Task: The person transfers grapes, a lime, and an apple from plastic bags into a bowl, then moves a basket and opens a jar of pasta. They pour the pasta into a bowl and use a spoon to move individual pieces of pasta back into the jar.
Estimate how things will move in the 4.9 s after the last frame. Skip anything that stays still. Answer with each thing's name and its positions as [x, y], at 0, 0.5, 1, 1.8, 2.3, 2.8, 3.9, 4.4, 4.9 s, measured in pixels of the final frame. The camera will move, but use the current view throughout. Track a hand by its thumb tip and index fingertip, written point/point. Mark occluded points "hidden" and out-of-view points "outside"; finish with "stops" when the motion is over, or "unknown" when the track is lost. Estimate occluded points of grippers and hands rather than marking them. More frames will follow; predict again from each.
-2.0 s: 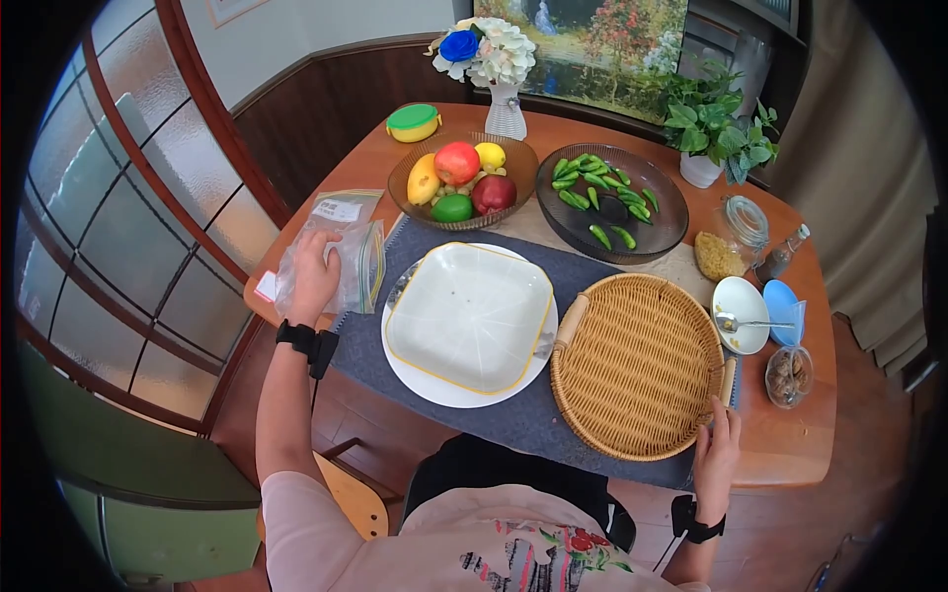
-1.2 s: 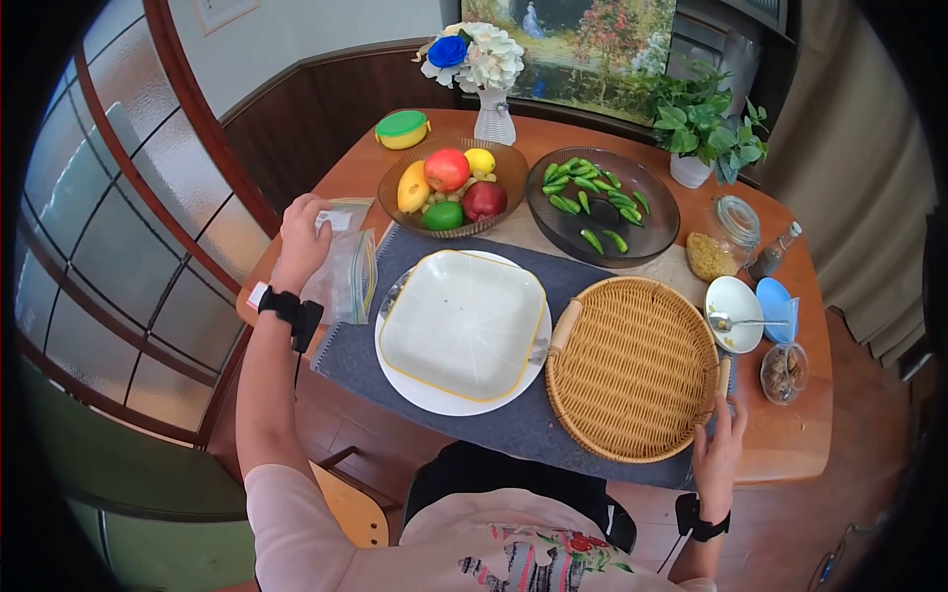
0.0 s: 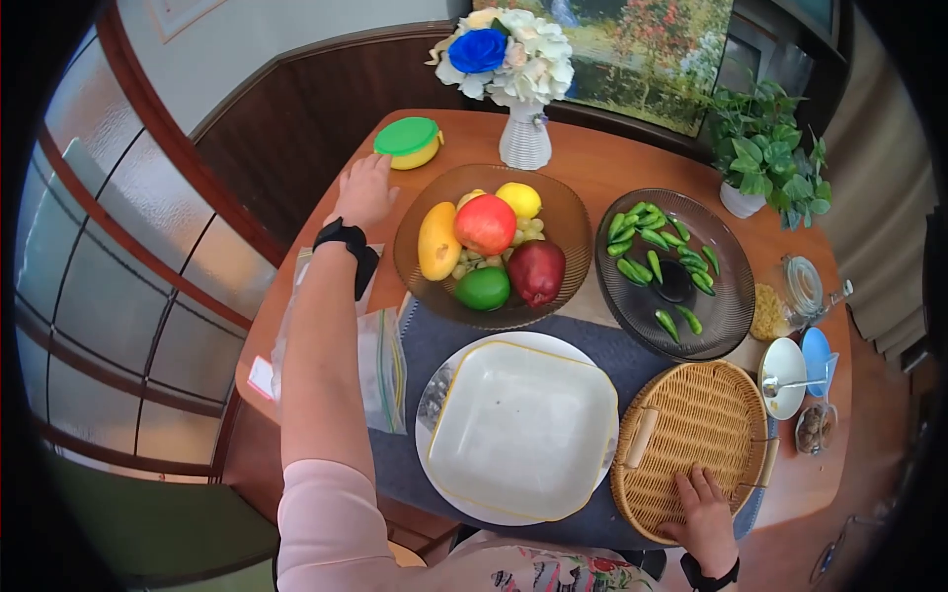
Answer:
green oval lid: [406, 136] [406, 136] [412, 132] [412, 140] [401, 159] [361, 146] [406, 157] [412, 155] [413, 152]
left hand: [393, 191]/[388, 156] [403, 173]/[401, 138] [404, 166]/[409, 133] [400, 159]/[407, 156] [372, 162]/[381, 153] [327, 156]/[333, 151] [391, 178]/[392, 179] [405, 182]/[410, 174] [406, 183]/[416, 165]
right hand: [666, 532]/[684, 480] [677, 514]/[685, 467] [668, 530]/[688, 470] [668, 531]/[688, 473] [674, 521]/[691, 469] [673, 523]/[695, 472] [675, 513]/[693, 467] [681, 507]/[695, 465] [684, 501]/[697, 464]

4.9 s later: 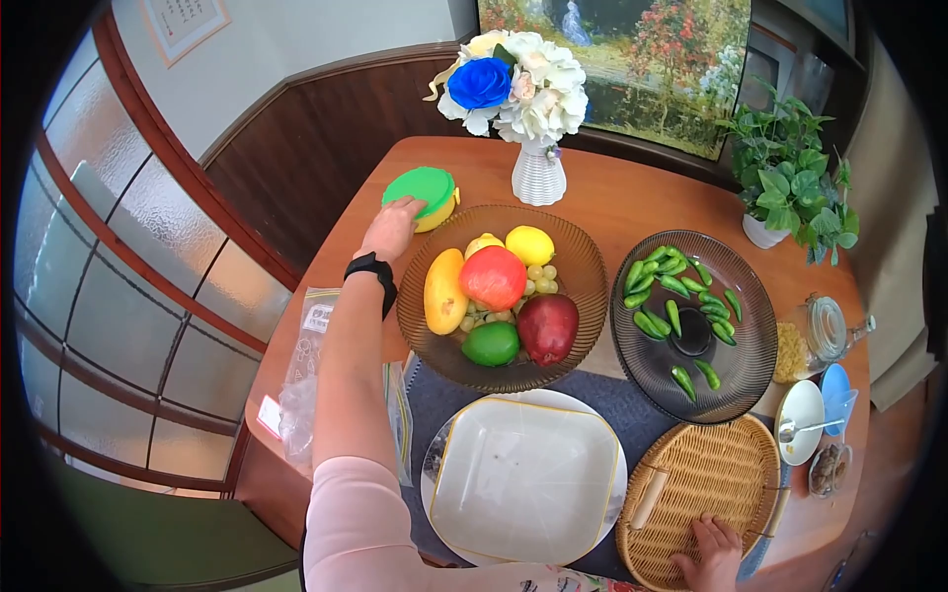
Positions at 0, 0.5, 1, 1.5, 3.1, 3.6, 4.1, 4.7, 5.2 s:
left hand: [413, 225]/[422, 205] [395, 218]/[392, 190] [375, 465]/[380, 445] [413, 512]/[417, 503] unknown
right hand: [688, 554]/[704, 521] [679, 564]/[701, 531] [743, 571]/[750, 585] unknown

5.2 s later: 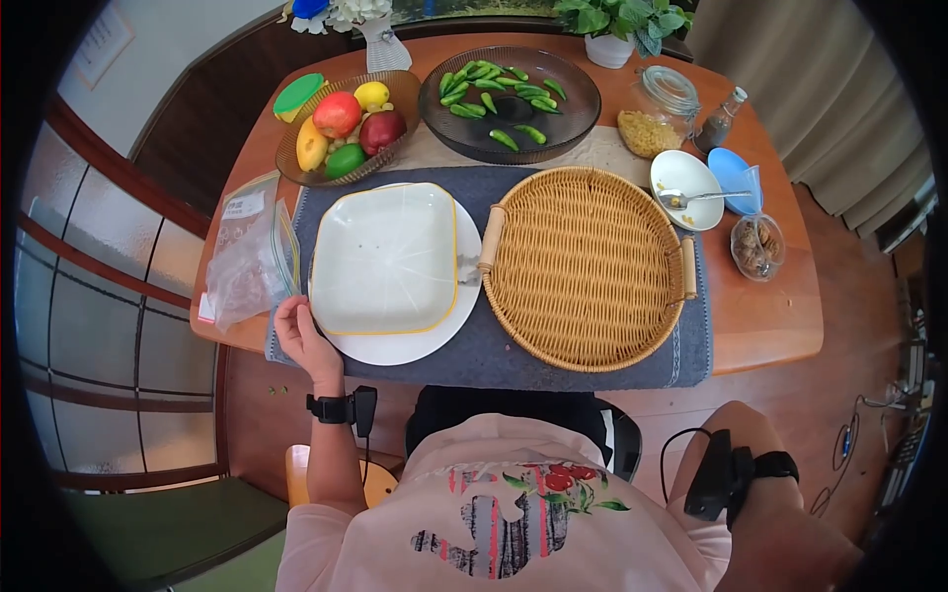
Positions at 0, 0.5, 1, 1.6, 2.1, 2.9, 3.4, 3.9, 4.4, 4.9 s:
clear tub of walnuts: [757, 246] [757, 246] [757, 246] [757, 246] [757, 246] [757, 246] [759, 247] [791, 258] [798, 261] [805, 250]
left hand: [299, 307]/[298, 299] [300, 306]/[298, 299] [312, 307]/[306, 296] [303, 297]/[293, 285] [281, 284]/[275, 271] [265, 297]/[261, 282] [263, 278]/[262, 264] [283, 268]/[287, 259] [307, 265]/[309, 254] [288, 292]/[290, 275]

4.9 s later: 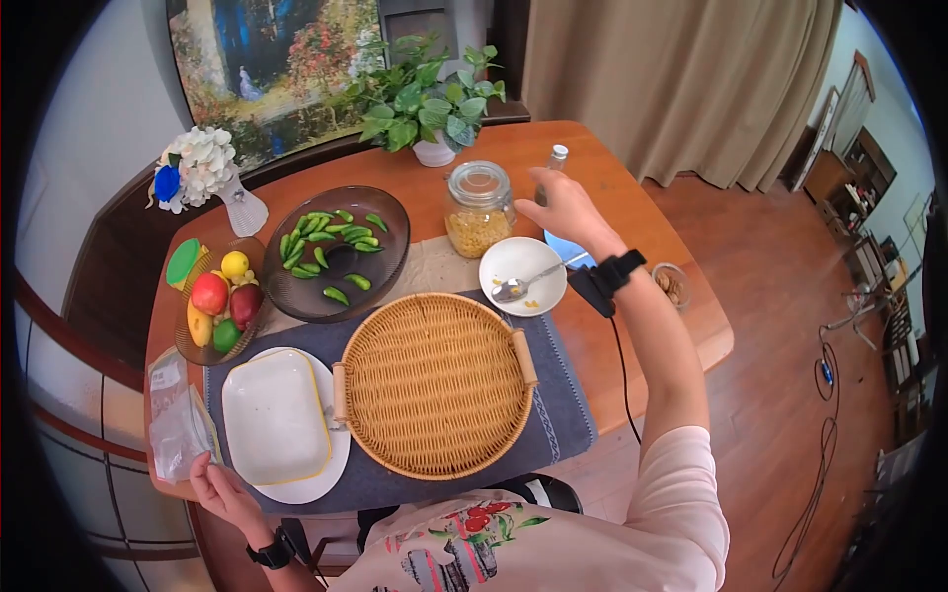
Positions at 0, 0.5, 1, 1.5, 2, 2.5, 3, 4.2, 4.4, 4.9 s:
left hand: [209, 465]/[206, 452] [201, 454]/[197, 446] [251, 336]/[249, 329] [437, 194]/[440, 181] [482, 204]/[465, 161] [482, 206]/[461, 166] [483, 206]/[460, 168] [426, 149]/[434, 164] [417, 146]/[432, 166] [405, 161]/[422, 172]
right hand: [524, 205]/[534, 175] [503, 193]/[481, 167] [514, 194]/[515, 189] [502, 214]/[516, 200] [508, 223]/[516, 201] [509, 215]/[519, 213] [517, 199]/[527, 199] [515, 214]/[519, 208] stops

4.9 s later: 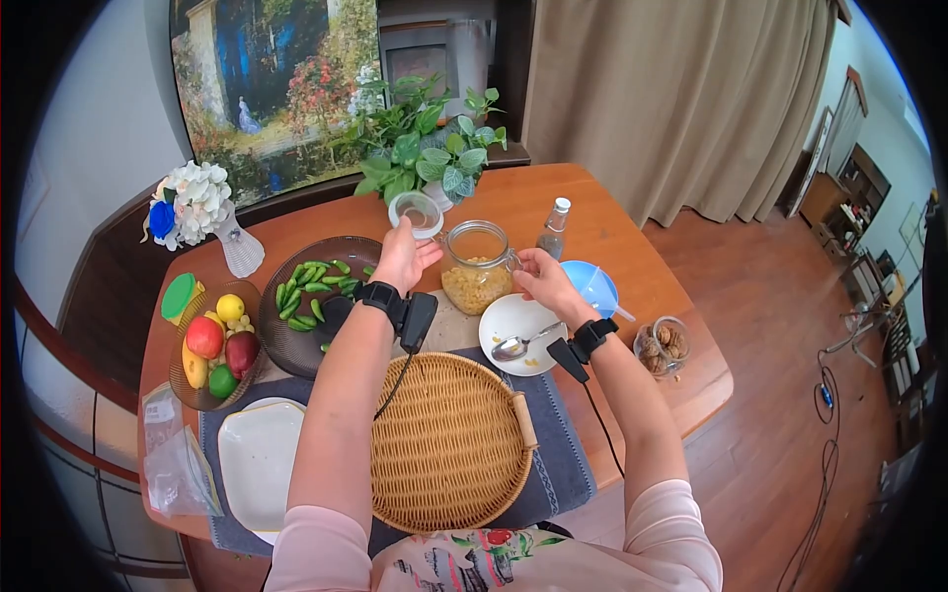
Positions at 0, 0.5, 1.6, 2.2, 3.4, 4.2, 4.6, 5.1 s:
glass pasta jar with hinged lid: [477, 268] [477, 267] [477, 268] [475, 268] [491, 257] [460, 260] [455, 273] [464, 315]
metal spoon: [530, 339] [530, 339] [530, 339] [530, 339] [530, 339] [545, 319] [546, 330] [619, 402]
small white bowl: [521, 334] [521, 334] [521, 334] [521, 334] [521, 334] [521, 334] [523, 339] [592, 430]
left hand: [404, 213]/[421, 223] [413, 217]/[418, 222] [420, 214]/[418, 211] [431, 218]/[431, 218] [438, 221]/[447, 226] [401, 228]/[411, 232] [392, 239]/[403, 244] [395, 274]/[408, 277]
right hand: [516, 273]/[519, 260] [513, 272]/[517, 261] [522, 259]/[520, 268] [517, 262]/[514, 257] [543, 272]/[535, 253] [573, 334]/[574, 333] [564, 348]/[571, 347] [637, 424]/[639, 425]

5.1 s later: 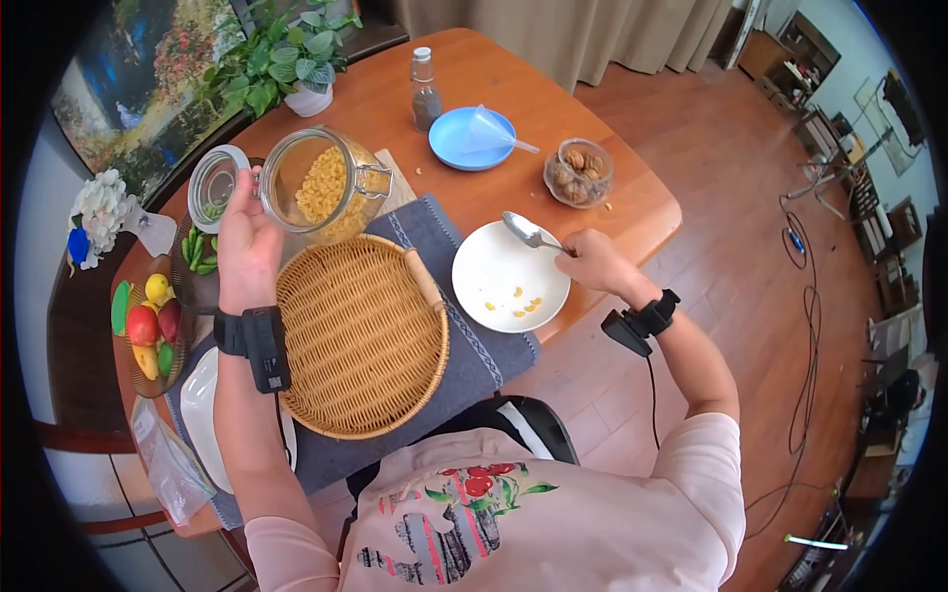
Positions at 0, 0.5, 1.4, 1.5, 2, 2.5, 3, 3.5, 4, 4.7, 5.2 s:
glass pasta jar with hinged lid: [323, 185] [319, 223] [321, 241] [329, 236] [360, 223] [377, 211] [416, 200] [459, 193] [484, 196] [490, 208] [489, 213]
metal spoon: [536, 240] [526, 254] [536, 246] [532, 251] [561, 227] [509, 280] stops
small white bowl: [510, 277] [502, 296] [508, 282] [504, 285] stops
left hand: [242, 171]/[255, 169] [229, 211]/[245, 203] [228, 229]/[242, 220] [235, 222]/[249, 214] [268, 205]/[281, 199] [293, 190]/[292, 183] [348, 173]/[332, 166] [411, 181]/[391, 166] [453, 221]/[434, 164] [482, 278]/[460, 187] [475, 281]/[467, 194]
right hand: [564, 261]/[570, 263] [554, 275]/[558, 276] [560, 270]/[565, 276] [555, 274]/[560, 282] [573, 242]/[579, 246] [538, 283]/[533, 275] [486, 215]/[480, 183] [494, 234]/[485, 168] [525, 236]/[528, 155] [533, 259]/[540, 166] [531, 252]/[537, 168]

